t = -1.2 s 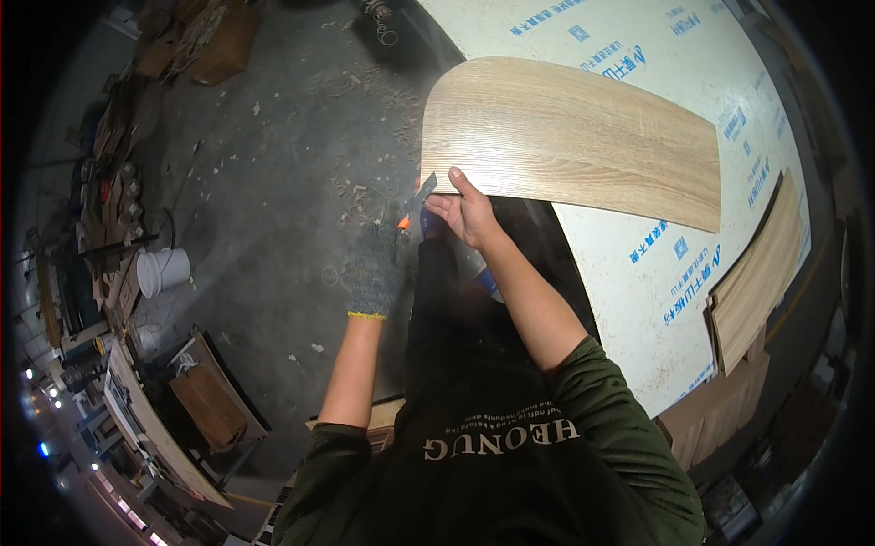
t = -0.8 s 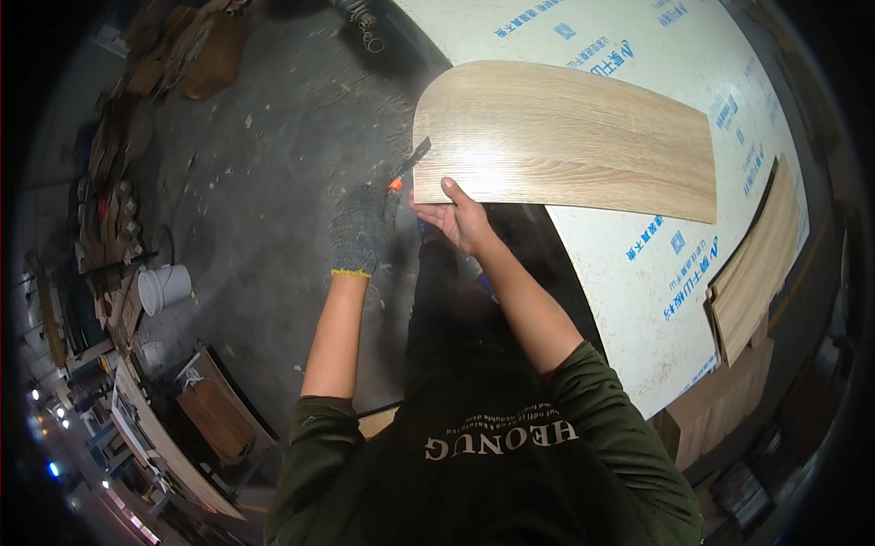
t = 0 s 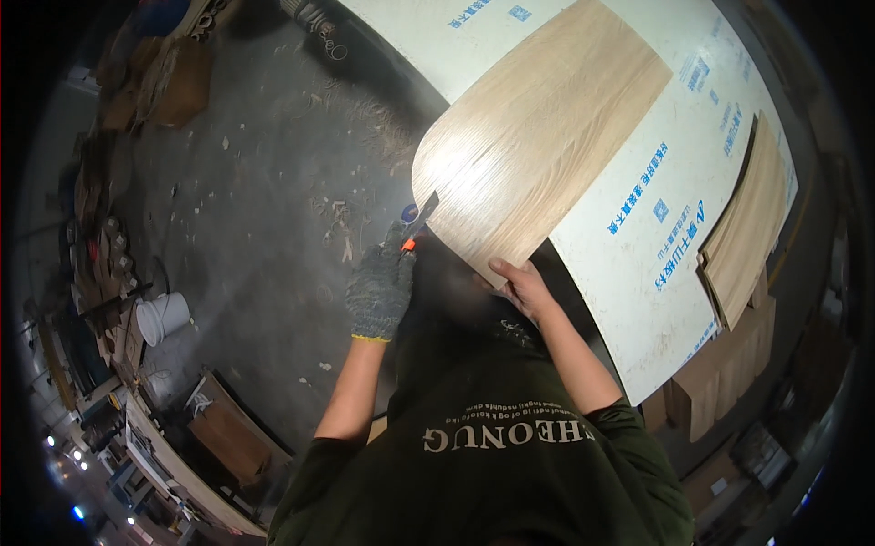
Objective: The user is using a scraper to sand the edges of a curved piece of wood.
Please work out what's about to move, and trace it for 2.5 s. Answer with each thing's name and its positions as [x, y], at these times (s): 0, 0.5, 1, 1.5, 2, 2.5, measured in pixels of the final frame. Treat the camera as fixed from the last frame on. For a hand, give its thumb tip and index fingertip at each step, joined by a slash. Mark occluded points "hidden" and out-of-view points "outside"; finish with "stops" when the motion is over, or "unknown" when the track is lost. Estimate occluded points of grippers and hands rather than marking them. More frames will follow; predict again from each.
scraper with orange handle: [416, 231] [412, 221] [408, 174] [430, 253] [421, 234] [436, 168]
left hand: [409, 258]/[397, 226] [404, 246]/[391, 213] [395, 191]/[385, 173] [420, 278]/[410, 246] [411, 257]/[400, 230] [420, 186]/[417, 164]
right hand: [489, 259]/[481, 258] [484, 256]/[483, 246] [494, 262]/[498, 241] [574, 218]/[593, 194] [546, 149]/[592, 136] [542, 153]/[592, 141]

